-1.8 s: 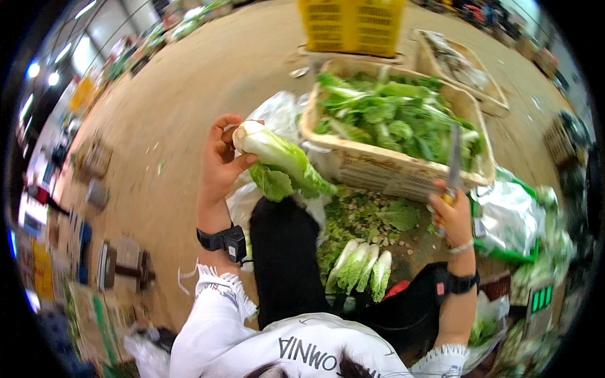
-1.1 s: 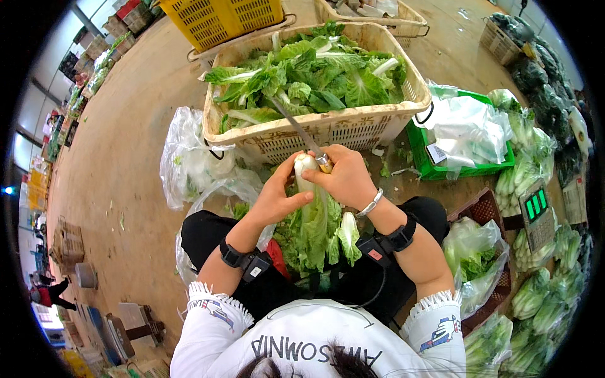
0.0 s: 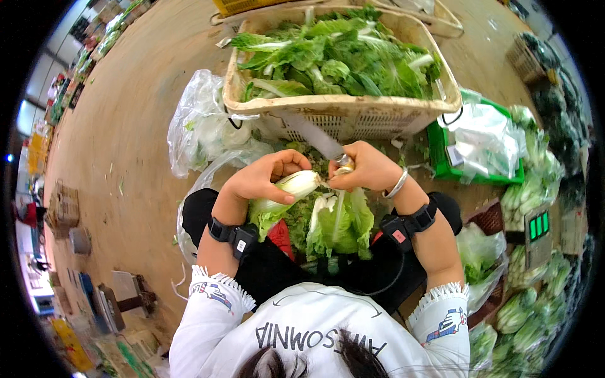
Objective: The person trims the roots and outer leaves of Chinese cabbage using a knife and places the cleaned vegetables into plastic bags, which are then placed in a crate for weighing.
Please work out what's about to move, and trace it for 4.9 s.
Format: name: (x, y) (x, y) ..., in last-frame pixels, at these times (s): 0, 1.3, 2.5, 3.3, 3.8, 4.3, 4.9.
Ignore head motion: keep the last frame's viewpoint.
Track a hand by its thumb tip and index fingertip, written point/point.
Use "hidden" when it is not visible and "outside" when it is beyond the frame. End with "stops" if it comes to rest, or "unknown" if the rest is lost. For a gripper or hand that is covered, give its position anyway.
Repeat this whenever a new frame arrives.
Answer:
knife with yellow handle: (321, 144) (281, 91) hidden (279, 83) (428, 90) (454, 124) (420, 103)
small Chinese cabbage: (282, 197) (272, 129) (234, 131) (262, 159) (333, 223) (358, 234) hidden
loose outer cabbage leaf: (354, 215) (309, 62) hidden hidden hidden hidden hidden
left hand: (296, 199)/(312, 169) (288, 112)/(285, 96) (218, 106)/(254, 91) (266, 124)/(280, 120) (349, 193)/(342, 192) (353, 222)/(348, 203) (229, 227)/(224, 222)
right hand: (336, 178)/(338, 171) (305, 103)/(312, 98) (341, 60)/(342, 55) (299, 79)/(302, 73) (410, 114)/(413, 105) (440, 146)/(443, 144) (409, 128)/(414, 132)

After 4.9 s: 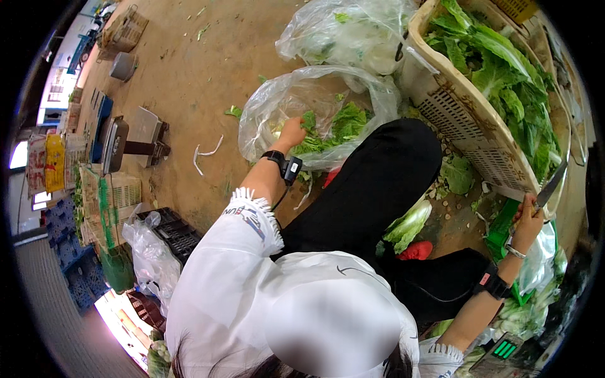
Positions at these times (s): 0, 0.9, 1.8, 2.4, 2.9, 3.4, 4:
knife with yellow handle: (548, 189) (538, 185) (511, 149) (535, 164) (513, 158) (580, 123) (525, 124)
long Chinese cabbage: hidden (306, 111) (271, 56) (484, 186) (472, 183) (464, 164) (460, 164)
loose outer cabbage leaf: hidden hidden hidden hidden hidden (547, 155) (541, 105)
left hand: (304, 131)/(301, 122) (292, 107)/(284, 94) (236, 35)/(231, 10) (502, 151)/(519, 123) (486, 182)/(502, 150) (492, 126)/(498, 125) (492, 127)/(491, 132)
right hand: (528, 196)/(527, 201) (519, 190)/(519, 192) (498, 166)/(500, 166) (501, 185)/(510, 162) (492, 186)/(503, 169) (569, 118)/(576, 122) (506, 149)/(505, 138)

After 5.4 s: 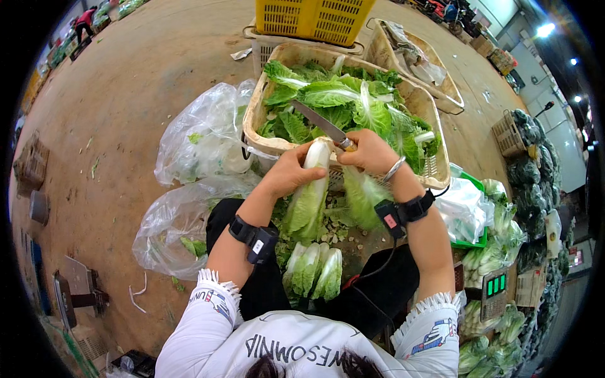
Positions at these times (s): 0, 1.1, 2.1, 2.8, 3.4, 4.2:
knife with yellow handle: (325, 127) (311, 139) (363, 97) (374, 166) (382, 172) (381, 173)
long Chinese cabbage: (308, 191) (305, 176) (305, 196) (339, 211) (349, 211) (341, 213)
loose outer cabbage leaf: (364, 197) (340, 121) stops
left hand: (327, 172)/(323, 145) (323, 165)/(312, 142) (310, 163)/(335, 155) (326, 152)/(358, 167) (344, 166)/(367, 175) (357, 201)/(364, 181)
right hand: (341, 158)/(342, 152) (342, 149)/(348, 147) (365, 118)/(373, 112) (361, 180)/(356, 174) (368, 187)/(367, 177) (361, 192)/(361, 176)

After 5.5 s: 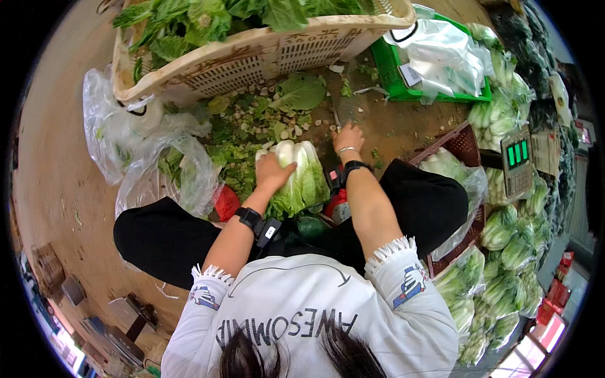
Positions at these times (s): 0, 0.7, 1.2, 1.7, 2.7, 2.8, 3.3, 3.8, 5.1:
knife with yellow handle: (337, 117) (352, 124) (352, 124) hidden hidden hidden hidden hidden hidden
bunch of trimmed Chinese cabbages: (297, 178) (294, 179) (290, 170) (505, 240) (460, 228) (455, 224) (456, 215) (456, 226) (469, 217)
clear plastic bag of trimmed cabbages: (454, 184) (454, 184) (454, 184) (454, 184) (454, 184) (454, 184) (448, 203) (451, 213) (491, 223)
left hand: (294, 168)/(270, 156) (273, 163)/(266, 169) (228, 155)/(244, 149) (524, 276)/(538, 172) (468, 237)/(479, 221) (455, 230)/(471, 218) (445, 232)/(465, 218) (439, 233)/(461, 223) (462, 246)/(470, 231)
right hand: (331, 136)/(342, 131) (298, 162)/(310, 168) (277, 148)/(285, 143) (493, 243)/(500, 220) (447, 236)/(443, 247) (439, 229)/(440, 240) (422, 241)/(431, 243) (441, 245)/(446, 242) (483, 259)/(488, 249)

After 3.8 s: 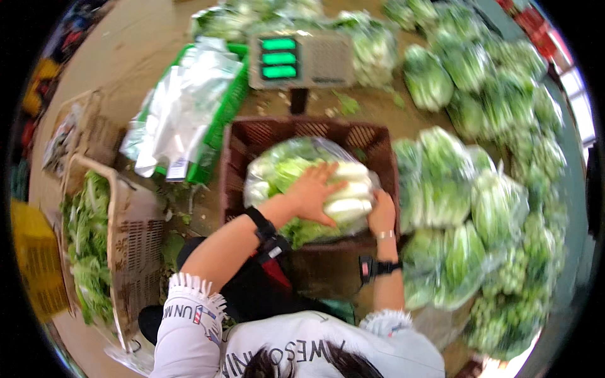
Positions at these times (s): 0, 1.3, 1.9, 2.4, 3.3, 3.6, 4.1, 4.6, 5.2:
bunch of trimmed Chinese cabbages: (321, 197) (316, 176) (316, 176) (300, 174) (288, 187) stops
clear plastic bag of trimmed cabbages: (310, 189) (295, 178) (291, 201) (295, 190) (265, 219) (267, 220) (280, 205) (278, 209) (281, 198)
trimmed Chinese cabbage head: hidden hidden hidden hidden (348, 169) (375, 146) (310, 210) (327, 185) (281, 188)
left hand: (325, 217)/(337, 172) (362, 188)/(354, 161) (283, 173)/(280, 164) (277, 185)/(265, 176) (248, 153)/(256, 159) (263, 175)/(267, 179) (253, 176)/(256, 166) (253, 176)/(251, 149) (235, 163)/(248, 164)
right hand: (367, 192)/(368, 183) (377, 190)/(375, 165) (378, 169)/(383, 145) (334, 186)/(322, 168) (363, 187)/(358, 157) (362, 174)/(366, 162) (317, 202)/(299, 169) (312, 196)/(290, 167) (268, 199)/(253, 188)

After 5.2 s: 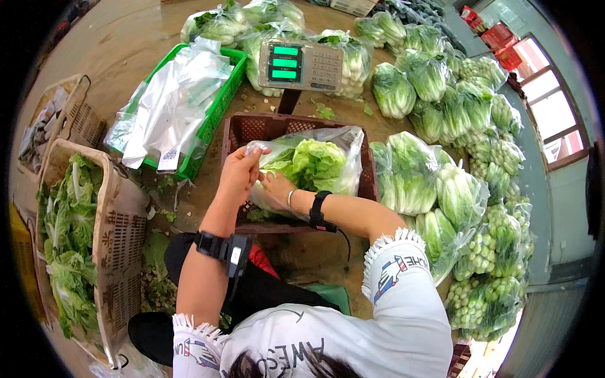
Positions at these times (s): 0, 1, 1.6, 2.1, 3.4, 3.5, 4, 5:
clear plastic bag of trimmed cabbages: (307, 172) (288, 166) (310, 173) (307, 164) (313, 172) (314, 173) (308, 169) (296, 171)
left hand: (257, 147)/(266, 150) (276, 135)/(278, 131) (287, 135)/(289, 127) (278, 154)/(264, 157) (267, 151)/(267, 152) (267, 150)/(269, 152) (264, 150)/(263, 156) (274, 141)/(272, 151)
right hand: (266, 194)/(252, 183) (317, 143)/(319, 128) (308, 143)/(311, 129) (355, 156)/(354, 150) (328, 181)/(323, 160) (329, 183)/(324, 161) (327, 159)/(330, 137) (302, 160)/(303, 139)

